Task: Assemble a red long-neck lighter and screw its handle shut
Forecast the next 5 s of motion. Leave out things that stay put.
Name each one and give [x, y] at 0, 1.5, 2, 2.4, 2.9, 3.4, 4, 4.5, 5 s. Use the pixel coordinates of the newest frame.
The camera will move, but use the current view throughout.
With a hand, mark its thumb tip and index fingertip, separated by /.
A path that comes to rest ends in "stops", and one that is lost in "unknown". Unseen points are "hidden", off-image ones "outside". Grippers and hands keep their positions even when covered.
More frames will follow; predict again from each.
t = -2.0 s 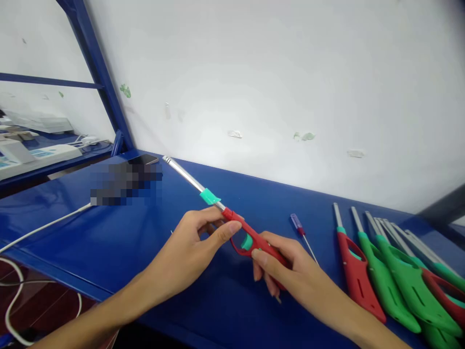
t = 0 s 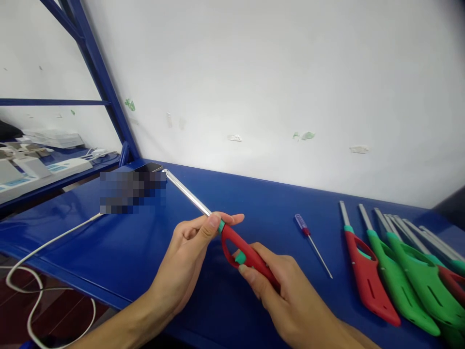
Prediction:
red long-neck lighter with green collar: [230, 236] [250, 231] [247, 234] [246, 228] [230, 227] [222, 246] [221, 257] stops
small screwdriver with purple and red handle: [308, 236] [308, 236] [308, 236] [308, 236] [308, 236] [308, 236] [298, 216] [293, 224] [292, 226]
left hand: [224, 213]/[236, 223] [173, 233]/[174, 241] unknown
right hand: [238, 266]/[240, 282] [277, 222]/[278, 242] [256, 251]/[246, 241] [256, 269]/[246, 261] [255, 260]/[248, 230] [296, 215]/[306, 218] [304, 202]/[306, 196] [301, 213]/[304, 207] [300, 215]/[304, 209]

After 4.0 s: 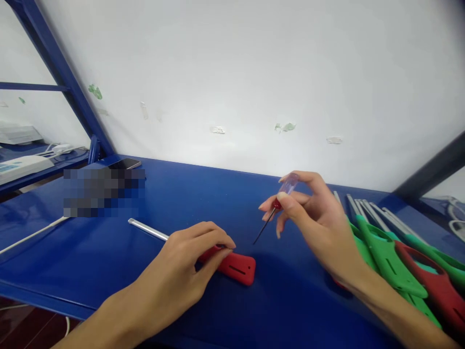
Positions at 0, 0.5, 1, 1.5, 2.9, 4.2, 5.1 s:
red long-neck lighter with green collar: [202, 254] [205, 256] [204, 256] [194, 243] stops
small screwdriver with purple and red handle: [275, 207] [269, 215] [268, 217] [275, 223] [283, 227] [282, 236] [268, 240]
left hand: [227, 248]/[236, 255] [237, 253]/[249, 245] [235, 253]/[248, 245] [245, 261]/[261, 245] [246, 257]/[258, 260] [247, 259]/[262, 269] [246, 264]/[263, 267]
right hand: [280, 193]/[283, 187] [276, 204]/[280, 197] [276, 206]/[280, 199] [270, 224]/[285, 188] [280, 227]/[313, 196] [279, 243]/[306, 210] [263, 245]/[272, 219]

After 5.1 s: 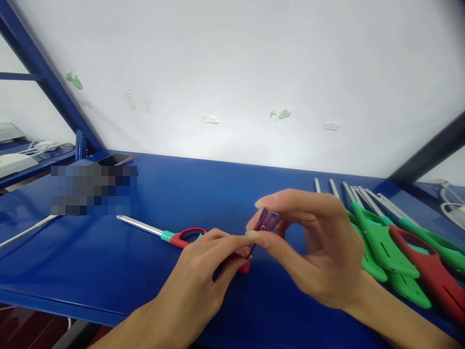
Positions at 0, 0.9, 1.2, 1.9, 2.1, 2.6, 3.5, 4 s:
red long-neck lighter with green collar: [186, 238] [179, 246] stops
small screwdriver with purple and red handle: [260, 230] [261, 231] [260, 232] [259, 230] [261, 230] [255, 230] [257, 231] [252, 237]
left hand: [241, 254]/[258, 257] [242, 252]/[258, 254] [242, 251]/[253, 260] [237, 253]/[256, 250] [234, 253]/[258, 247] [231, 253]/[254, 250] [227, 254]/[255, 241] [230, 251]/[248, 258]
right hand: [256, 235]/[263, 206] [259, 233]/[261, 212] [256, 234]/[256, 214] [261, 216]/[244, 205] [256, 221]/[253, 210] [261, 216]/[243, 203] [256, 224]/[243, 212] [252, 225]/[232, 226]

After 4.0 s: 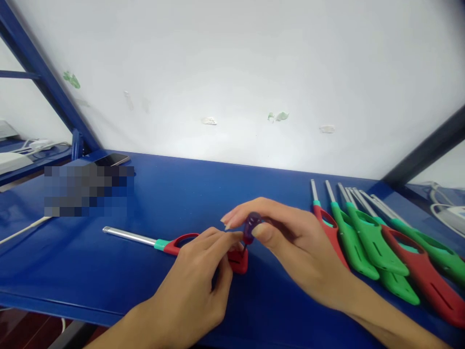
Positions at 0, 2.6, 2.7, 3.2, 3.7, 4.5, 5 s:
red long-neck lighter with green collar: [177, 246] [244, 195] stops
left hand: [227, 251]/[244, 258] [90, 128]/[103, 128] [100, 135]/[114, 135] [99, 145]/[114, 146] [96, 146]/[109, 146] stops
right hand: [249, 225]/[230, 226] [136, 215]/[140, 216] [116, 214]/[130, 211] [115, 217]/[127, 213] [133, 208]/[136, 208] [114, 189]/[121, 186] [118, 187]/[123, 186]

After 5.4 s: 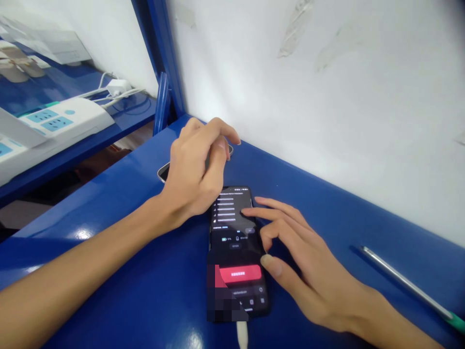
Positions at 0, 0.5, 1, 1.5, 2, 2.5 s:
left hand: [222, 143]/[243, 150] [221, 143]/[243, 150] [222, 142]/[244, 150] [224, 142]/[245, 149] [231, 143]/[197, 172] [230, 147]/[196, 175]
right hand: [261, 260]/[268, 256] [274, 261]/[283, 262] [286, 261]/[287, 275] [306, 244]/[315, 281] [315, 243]/[368, 308] [311, 246]/[367, 306]

